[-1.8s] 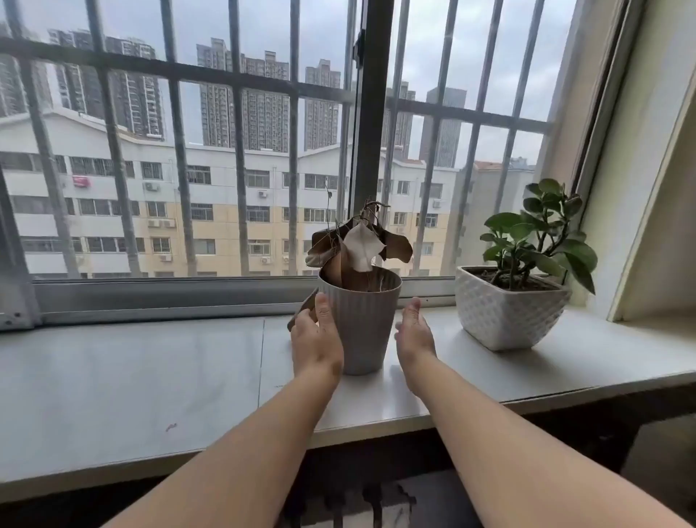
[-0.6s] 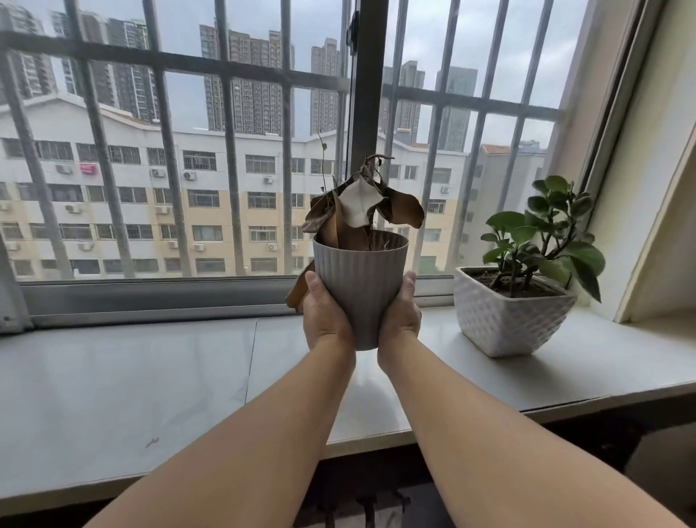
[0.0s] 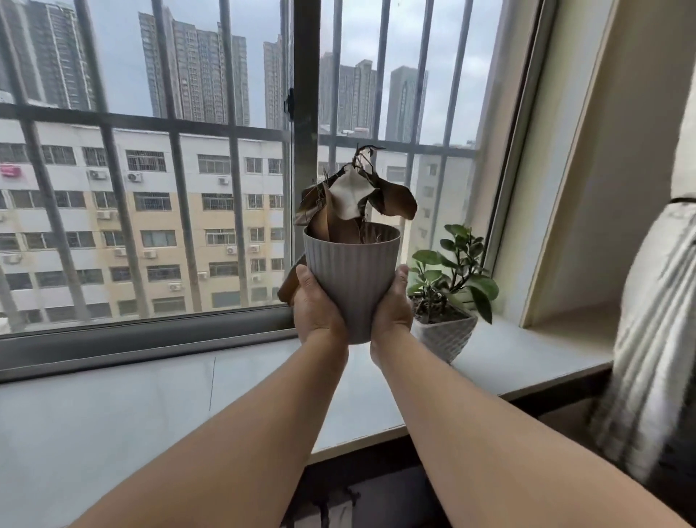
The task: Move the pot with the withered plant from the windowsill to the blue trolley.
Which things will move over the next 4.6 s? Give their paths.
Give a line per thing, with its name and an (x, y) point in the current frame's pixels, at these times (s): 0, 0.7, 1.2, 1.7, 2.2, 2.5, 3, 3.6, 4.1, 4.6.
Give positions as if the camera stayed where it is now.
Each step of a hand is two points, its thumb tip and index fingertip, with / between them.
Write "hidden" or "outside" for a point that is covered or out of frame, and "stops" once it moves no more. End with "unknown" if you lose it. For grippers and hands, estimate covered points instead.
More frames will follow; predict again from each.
ribbed grey pot with withered plant: (352, 267) (541, 274) outside hidden hidden hidden hidden hidden hidden hidden
left hand: (295, 266)/(316, 274) (452, 265)/(477, 289) outside unknown
right hand: (401, 263)/(370, 279) (624, 287)/(559, 306) outside unknown

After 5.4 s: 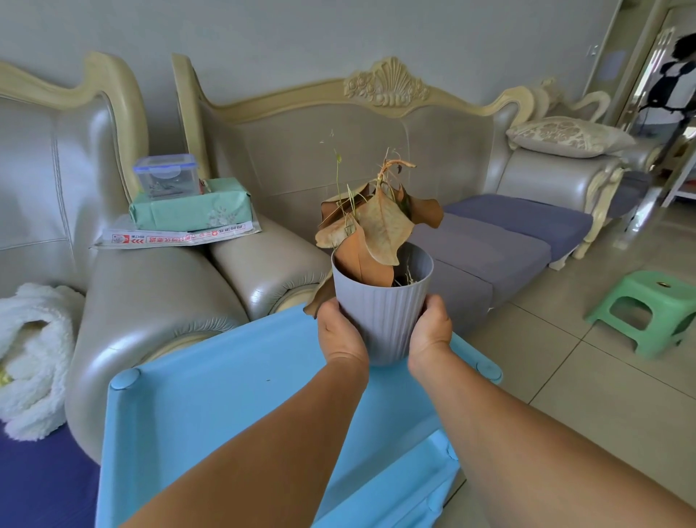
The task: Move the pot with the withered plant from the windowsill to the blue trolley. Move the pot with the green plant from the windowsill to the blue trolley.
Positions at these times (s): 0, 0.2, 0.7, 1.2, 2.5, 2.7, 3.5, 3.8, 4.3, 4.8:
ribbed grey pot with withered plant: (382, 296) (379, 303) (384, 308) (385, 311) (389, 295) stops
left hand: (336, 301)/(359, 306) (333, 307)/(355, 311) (333, 310)/(349, 321) (337, 310)/(355, 319) unknown
right hand: (423, 296)/(407, 312) (420, 303)/(411, 319) (425, 308)/(418, 321) (425, 310)/(415, 321) unknown

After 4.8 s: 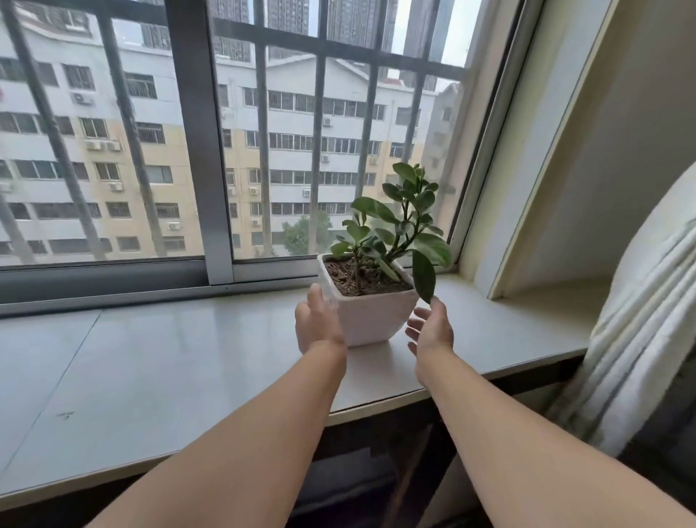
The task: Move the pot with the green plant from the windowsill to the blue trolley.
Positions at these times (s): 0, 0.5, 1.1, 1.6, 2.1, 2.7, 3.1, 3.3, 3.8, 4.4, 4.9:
square white pot with green plant: (369, 292) (369, 293) (382, 270) (451, 264) outside hidden hidden hidden hidden hidden hidden
left hand: (314, 285)/(323, 298) (315, 284)/(335, 293) (328, 254)/(341, 261) (387, 236)/(404, 252) (662, 313)/(695, 338) unknown
right hand: (430, 298)/(406, 312) (406, 293)/(392, 291) (417, 268)/(390, 267) (523, 263)/(471, 264) outside unknown

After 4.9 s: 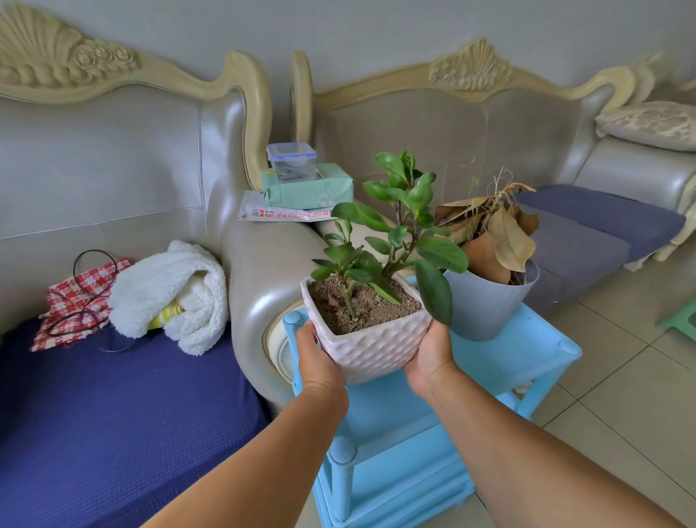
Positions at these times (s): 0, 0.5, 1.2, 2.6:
right hand: (429, 295)/(393, 301) (431, 302)/(399, 306) (432, 309)/(408, 308) (436, 310)/(413, 312)

